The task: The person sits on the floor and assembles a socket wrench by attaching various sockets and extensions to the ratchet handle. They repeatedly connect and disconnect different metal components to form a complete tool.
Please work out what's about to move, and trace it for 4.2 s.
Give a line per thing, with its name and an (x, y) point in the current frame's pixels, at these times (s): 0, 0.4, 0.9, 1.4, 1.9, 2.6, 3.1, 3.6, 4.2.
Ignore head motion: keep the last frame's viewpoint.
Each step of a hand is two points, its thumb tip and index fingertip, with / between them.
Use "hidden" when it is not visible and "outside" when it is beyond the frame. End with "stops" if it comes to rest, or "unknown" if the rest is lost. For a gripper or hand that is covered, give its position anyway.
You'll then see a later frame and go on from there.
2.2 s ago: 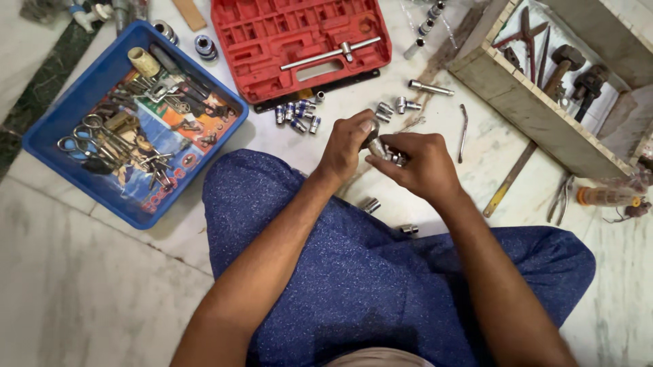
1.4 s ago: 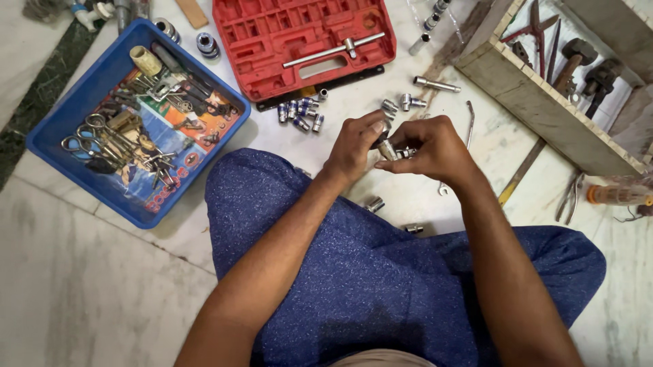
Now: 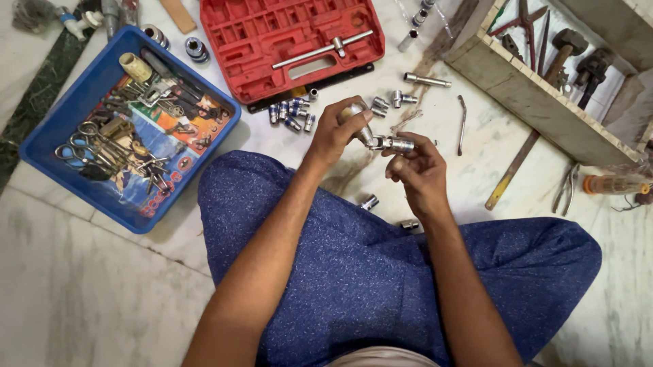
chrome socket: (402, 146) (405, 144) (425, 142) (415, 143) (402, 136) (405, 135) (406, 131) (402, 133) (401, 139)
right hand: (393, 161)/(400, 135) (408, 152)/(409, 135) (425, 154)/(432, 145) (418, 144)/(414, 131) (409, 136)/(399, 129) (416, 136)/(413, 140) (418, 130)/(410, 127) (411, 138)/(416, 119) (409, 141)/(406, 129)

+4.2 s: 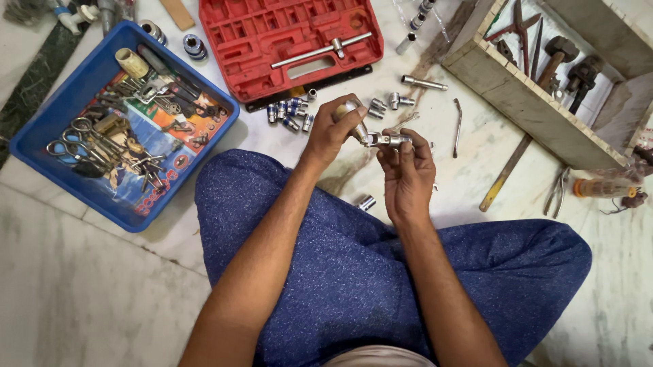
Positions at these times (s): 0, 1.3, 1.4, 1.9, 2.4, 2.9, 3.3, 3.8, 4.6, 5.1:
ratchet handle with black grip: (344, 112) (369, 124) (376, 128) (393, 136) (350, 109) (353, 117) (363, 123) (364, 145) stops
chrome universal joint adapter: (368, 139) (399, 139) (405, 144) (406, 153) (413, 154) (410, 154) (406, 154) (399, 155) (390, 170) (396, 175)
chrome socket: (400, 141) (423, 136) (429, 143) (427, 152) (432, 160) (431, 161) (428, 160) (421, 159) (425, 176) (415, 175)
left hand: (364, 111)/(365, 119) (387, 126)/(385, 114) (395, 133)/(391, 122) (403, 145)/(399, 128) (357, 98)/(348, 76) (345, 121)/(342, 87) (349, 123)/(351, 101) (393, 141)/(390, 127) (390, 171)/(388, 166) (400, 183)/(395, 170)
right hand: (408, 142)/(404, 131) (396, 144)/(432, 125) (401, 151)/(436, 132) (409, 158)/(433, 141) (416, 157)/(435, 148) (414, 156)/(433, 148) (406, 155)/(426, 146) (405, 157)/(417, 146) (426, 182)/(428, 164) (411, 182)/(416, 165)

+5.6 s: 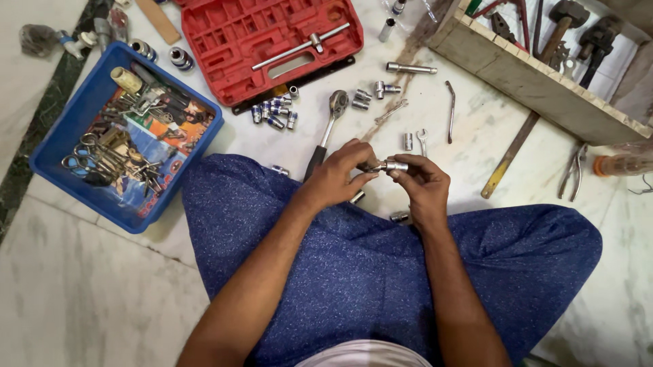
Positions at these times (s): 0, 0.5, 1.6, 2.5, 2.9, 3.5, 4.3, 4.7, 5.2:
chrome universal joint adapter: (374, 167) (370, 170) (367, 177) (371, 171) (363, 178) (370, 190) (365, 172) (363, 148) (365, 152)
chrome socket: (398, 166) (394, 171) (389, 180) (397, 170) (388, 179) (386, 187) (382, 169) (420, 160) (420, 157)
left hand: (377, 176)/(373, 164) (376, 178)/(367, 165) (374, 184)/(370, 167) (378, 182)/(369, 184) (372, 188)/(362, 179) (373, 195)/(365, 187) (369, 181)/(359, 173) (372, 157)/(362, 152) (375, 160)/(367, 153)
right hand: (393, 173)/(397, 157) (390, 177)/(392, 163) (385, 183)/(384, 174) (389, 174)/(391, 160) (383, 184)/(379, 170) (381, 194)/(378, 182) (384, 174)/(378, 162) (435, 148)/(411, 155) (430, 149)/(409, 142)

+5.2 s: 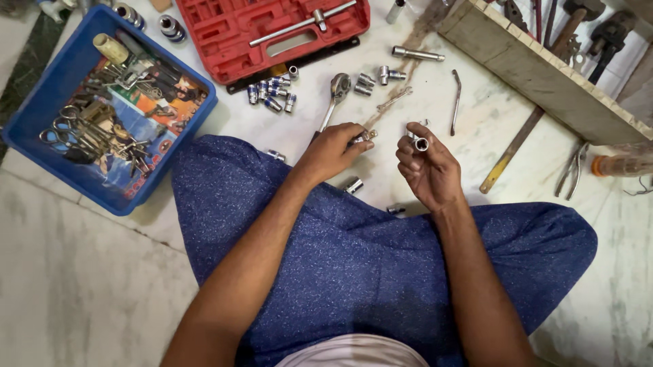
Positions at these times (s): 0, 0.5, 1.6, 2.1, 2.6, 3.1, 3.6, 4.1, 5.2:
chrome universal joint adapter: (363, 137) (363, 139) (366, 151) (368, 160) (362, 164) (361, 159) (361, 160) (363, 164) (365, 169)
chrome socket: (420, 144) (425, 148) (398, 149) (386, 162) (378, 169) (375, 165) (373, 166) (373, 171) hidden
left hand: (373, 145)/(365, 137) (374, 149)/(369, 130) (378, 162)/(377, 145) (375, 147)/(366, 152) (364, 126)/(362, 154) (365, 124)/(368, 138) (365, 124)/(362, 144) (365, 126)/(362, 145) (367, 132)/(360, 150)
right hand: (431, 136)/(409, 127) (434, 135)/(411, 129) (395, 146)/(396, 140) (389, 150)/(395, 158) (380, 154)/(391, 164) (385, 147)/(375, 154) (383, 146)/(377, 163) (379, 150)/(378, 177) (367, 159)/(364, 181)

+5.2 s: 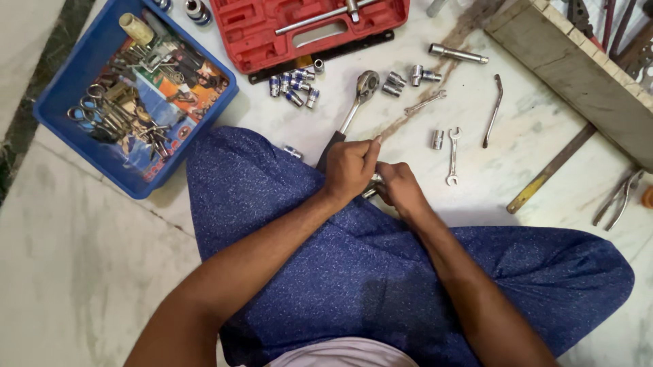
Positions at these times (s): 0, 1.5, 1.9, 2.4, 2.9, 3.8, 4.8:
chrome universal joint adapter: (374, 177) (371, 172) (369, 176) (370, 174) (368, 175) (363, 144) (367, 139)
chrome socket: hidden (377, 178) (377, 179) (377, 178) (376, 179) (381, 143) (385, 144)
left hand: (381, 139)/(372, 156) (384, 140)/(379, 148) (383, 144)/(375, 155) (384, 138)/(373, 155) (383, 137)/(374, 156) (353, 109)/(361, 137) (383, 130)/(377, 138)
right hand: (381, 165)/(375, 187) (382, 163)/(378, 190) (381, 163)/(374, 188) (377, 165)/(380, 184) (373, 159)/(380, 183) (388, 146)/(380, 133) (396, 140)/(386, 139)

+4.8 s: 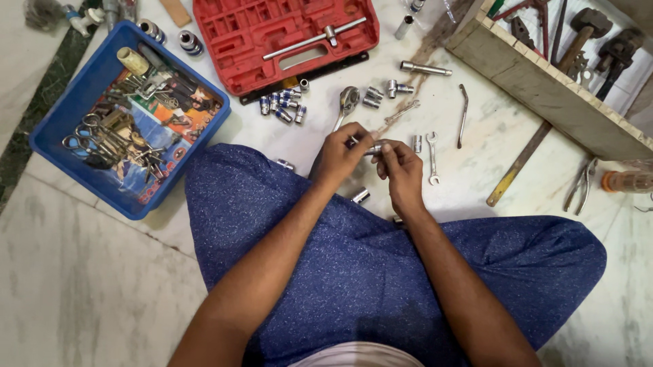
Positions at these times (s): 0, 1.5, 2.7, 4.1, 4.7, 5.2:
chrome universal joint adapter: (358, 146) (363, 166) (372, 169) (338, 125) (346, 124) (348, 125)
chrome socket: (375, 150) hidden (375, 176) (388, 158) (382, 149) (386, 146)
left hand: (373, 136)/(368, 145) (372, 134)/(362, 155) (385, 141)/(371, 153) (333, 86)/(342, 126) (344, 90)/(357, 110) (354, 113)/(362, 101)
right hand: (386, 145)/(376, 145) (360, 182)/(370, 190) (363, 182)/(362, 185) (373, 167)/(375, 167) (370, 159)/(384, 146) (376, 156)/(388, 144)

